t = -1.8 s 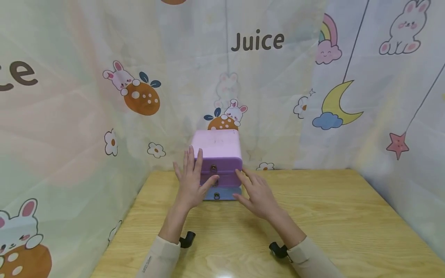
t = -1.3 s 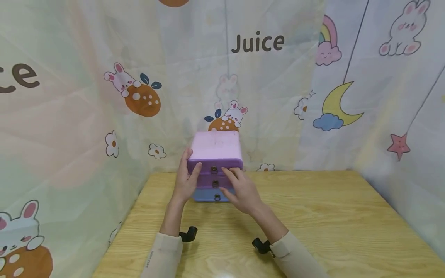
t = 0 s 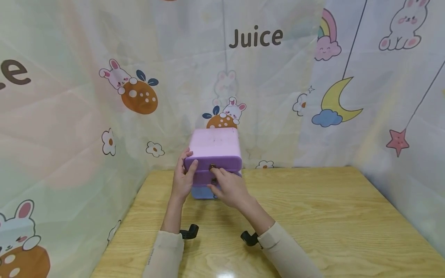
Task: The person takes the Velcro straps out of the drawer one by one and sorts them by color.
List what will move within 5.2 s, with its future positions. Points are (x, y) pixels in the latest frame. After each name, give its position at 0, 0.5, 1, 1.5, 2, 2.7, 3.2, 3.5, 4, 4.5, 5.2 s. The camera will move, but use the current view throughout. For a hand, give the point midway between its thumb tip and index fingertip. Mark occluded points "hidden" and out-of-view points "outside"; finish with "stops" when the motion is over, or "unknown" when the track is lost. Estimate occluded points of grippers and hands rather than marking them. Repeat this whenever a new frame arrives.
purple plastic drawer: (213, 164) (214, 169) (212, 175) (212, 178) (211, 183) stops
black Velcro strap roll: hidden hidden (228, 171) (228, 171) (228, 171) (224, 175) (223, 174) (223, 174) (224, 173) (225, 170) (239, 164)
left hand: (196, 158) (189, 155) (187, 155) (190, 157) stops
right hand: (210, 179) (213, 181) (214, 190) (215, 197) (210, 204) (219, 172) (226, 180) (226, 180) (225, 179) (225, 177) (238, 171)

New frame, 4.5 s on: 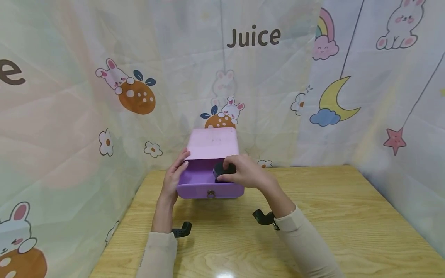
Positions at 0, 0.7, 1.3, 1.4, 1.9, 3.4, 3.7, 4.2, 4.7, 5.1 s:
black Velcro strap roll: (224, 170) (238, 164) (257, 161) (258, 162) (256, 172) (255, 184) (254, 185) (253, 184) (253, 185) (254, 189)
right hand: (223, 177) (237, 171) (256, 166) (256, 166) (254, 176) (254, 188) (254, 188) (252, 188) (253, 188) (251, 173)

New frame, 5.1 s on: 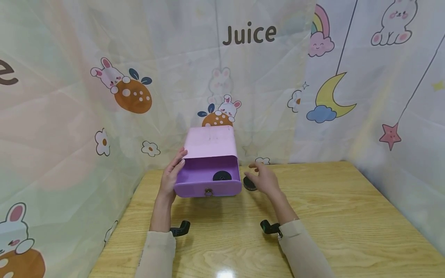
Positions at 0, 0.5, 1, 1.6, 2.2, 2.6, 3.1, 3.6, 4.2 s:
right hand: (249, 171) (240, 162) (232, 173) (230, 174) (229, 180) stops

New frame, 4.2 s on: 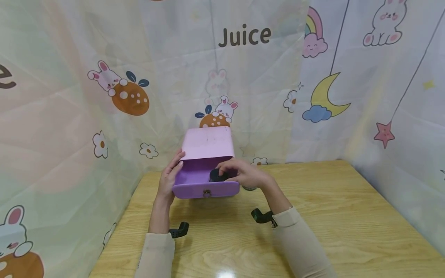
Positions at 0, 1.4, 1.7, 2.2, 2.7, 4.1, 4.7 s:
black Velcro strap roll: (218, 175) (236, 162) (243, 160) (247, 163) (248, 170) (252, 193) (251, 196)
right hand: (224, 181) (242, 167) (248, 165) (252, 168) (251, 175) (254, 196) (254, 199)

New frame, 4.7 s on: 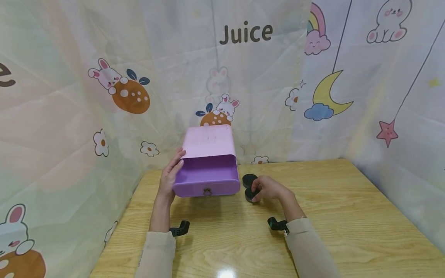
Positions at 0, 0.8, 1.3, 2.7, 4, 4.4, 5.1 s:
right hand: (255, 198) (248, 180) (244, 167) (218, 180) (207, 202) (211, 215) (210, 204)

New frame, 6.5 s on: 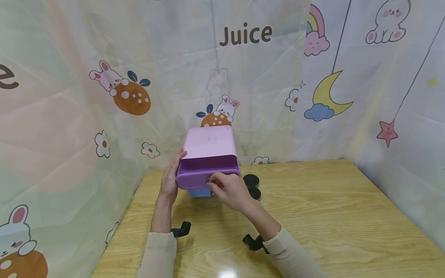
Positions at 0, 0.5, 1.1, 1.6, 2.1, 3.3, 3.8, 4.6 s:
purple plastic drawer: (208, 174) (208, 172) (209, 171) (210, 167) (211, 164) stops
right hand: (209, 187) (211, 184) (211, 180) (212, 176) (212, 171) (211, 174) (214, 177) (211, 188)

